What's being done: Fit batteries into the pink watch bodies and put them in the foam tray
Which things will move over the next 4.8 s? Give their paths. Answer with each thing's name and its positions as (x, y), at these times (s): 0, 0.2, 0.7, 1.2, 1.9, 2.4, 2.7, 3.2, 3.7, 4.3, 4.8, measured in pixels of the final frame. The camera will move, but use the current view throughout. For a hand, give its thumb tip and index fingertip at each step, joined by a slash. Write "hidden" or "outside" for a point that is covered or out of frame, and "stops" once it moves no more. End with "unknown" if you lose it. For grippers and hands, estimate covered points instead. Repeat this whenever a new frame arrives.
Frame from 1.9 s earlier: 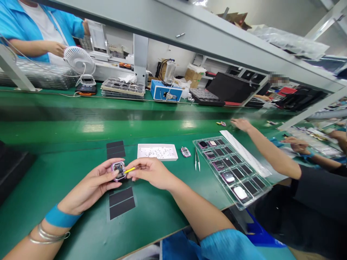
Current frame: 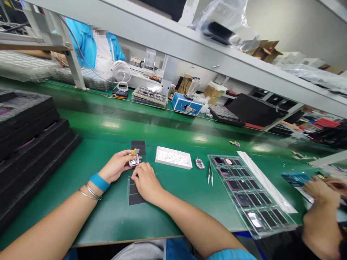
pink watch body: (134, 160) (134, 161) (139, 167) (140, 171) (141, 172) (140, 173) (140, 173) (143, 172) (143, 170) (143, 165) (143, 166)
small yellow battery: (135, 152) (135, 152) (142, 158) (145, 159) (146, 160) (146, 161) (146, 161) (147, 162) (148, 160) (143, 165) (143, 166)
left hand: (139, 156)/(139, 154) (139, 156)/(139, 153) (147, 161)/(146, 159) (148, 164)/(148, 164) (149, 166)/(150, 164) (149, 166)/(151, 163) (150, 167)/(151, 164) (150, 166)/(150, 163) (151, 169)/(151, 164) (144, 166)/(148, 158) (148, 165)/(147, 157)
right hand: (133, 177)/(133, 178) (138, 178)/(136, 179) (147, 168)/(150, 170) (147, 169)/(151, 164) (145, 172)/(147, 168) (144, 172)/(147, 168) (145, 172)/(146, 169) (146, 165)/(148, 160) (149, 162)/(149, 162) (145, 168)/(141, 169) (140, 173)/(144, 153)

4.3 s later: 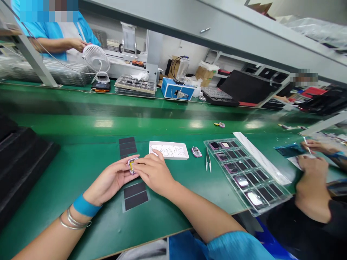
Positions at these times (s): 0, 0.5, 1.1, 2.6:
right hand: (136, 169)/(132, 171) (131, 174)/(133, 152) (131, 178)/(128, 159) (202, 112)/(199, 110)

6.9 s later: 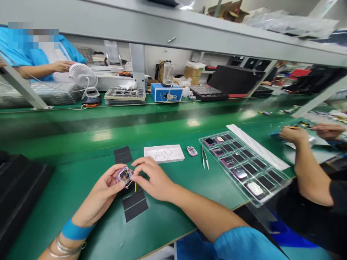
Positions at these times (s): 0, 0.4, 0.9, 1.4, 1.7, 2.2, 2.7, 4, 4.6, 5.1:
pink watch body: (125, 177) (124, 181) (126, 181) (128, 180) (129, 180) (121, 179) (119, 180) (126, 185) stops
small yellow battery: (136, 186) (135, 188) (135, 189) (135, 188) (134, 189) (130, 190) (133, 187) (137, 175) (129, 175) (128, 172)
left hand: (127, 179)/(126, 166) (122, 184)/(126, 169) (127, 187)/(128, 170) (131, 186)/(129, 170) (133, 186)/(130, 170) (118, 184)/(122, 168) (116, 183)/(121, 167) (123, 187)/(131, 171) (135, 183)/(139, 176) (133, 181)/(134, 176)
right hand: (133, 176)/(135, 176) (158, 152)/(153, 152) (135, 179)/(135, 180) (137, 176)/(137, 182) (138, 177)/(136, 184) (132, 181)/(132, 172) (128, 201)/(129, 174) (137, 178)/(132, 173) (135, 176)/(129, 172) (144, 191)/(141, 191)

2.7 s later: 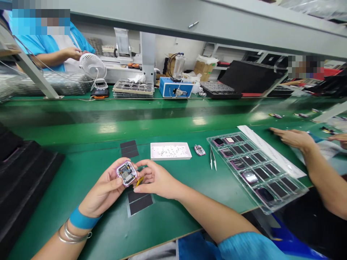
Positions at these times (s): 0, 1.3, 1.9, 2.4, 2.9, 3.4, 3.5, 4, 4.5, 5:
pink watch body: (127, 173) (133, 179) (136, 181) (134, 179) (134, 180) (133, 181) (133, 181) (132, 182) (130, 175) (132, 178)
small yellow battery: (140, 181) (145, 171) (137, 170) (134, 166) (134, 168) (134, 168) (134, 168) (134, 168) (132, 163) (136, 166)
left hand: (124, 177)/(129, 161) (131, 181)/(139, 166) (142, 178)/(146, 171) (140, 176)/(141, 171) (139, 176)/(141, 171) (139, 177)/(140, 172) (138, 177)/(140, 172) (138, 177)/(140, 172) (137, 170)/(136, 167) (140, 172)/(139, 170)
right hand: (135, 195)/(136, 168) (145, 174)/(140, 168) (142, 171)/(136, 166) (149, 186)/(146, 186) (150, 187)/(145, 186) (148, 187)/(147, 187) (148, 186)/(147, 187) (149, 190)/(147, 194) (136, 180)/(140, 179) (139, 180)/(140, 177)

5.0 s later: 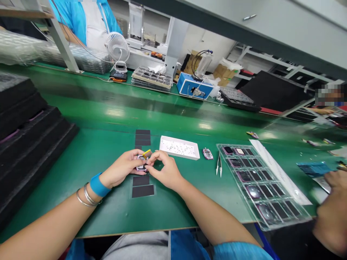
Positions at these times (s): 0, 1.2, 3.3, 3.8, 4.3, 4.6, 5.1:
pink watch body: (142, 164) (145, 162) hidden hidden (146, 163) (128, 141) (122, 143)
small yellow battery: (147, 153) (150, 152) hidden hidden (146, 163) (128, 141) (122, 143)
right hand: (148, 167)/(150, 164) (151, 155)/(151, 154) unknown

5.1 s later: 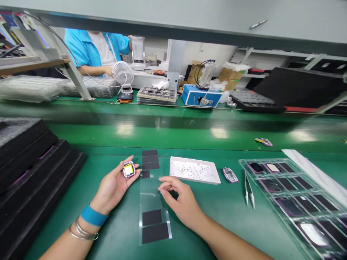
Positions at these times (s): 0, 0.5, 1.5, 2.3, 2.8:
pink watch body: (128, 170) (131, 167) (132, 170) (130, 168) outside
left hand: (125, 162)/(132, 156) (137, 169)/(134, 153) (138, 172)/(135, 157) (136, 170)/(132, 154) (86, 257)/outside

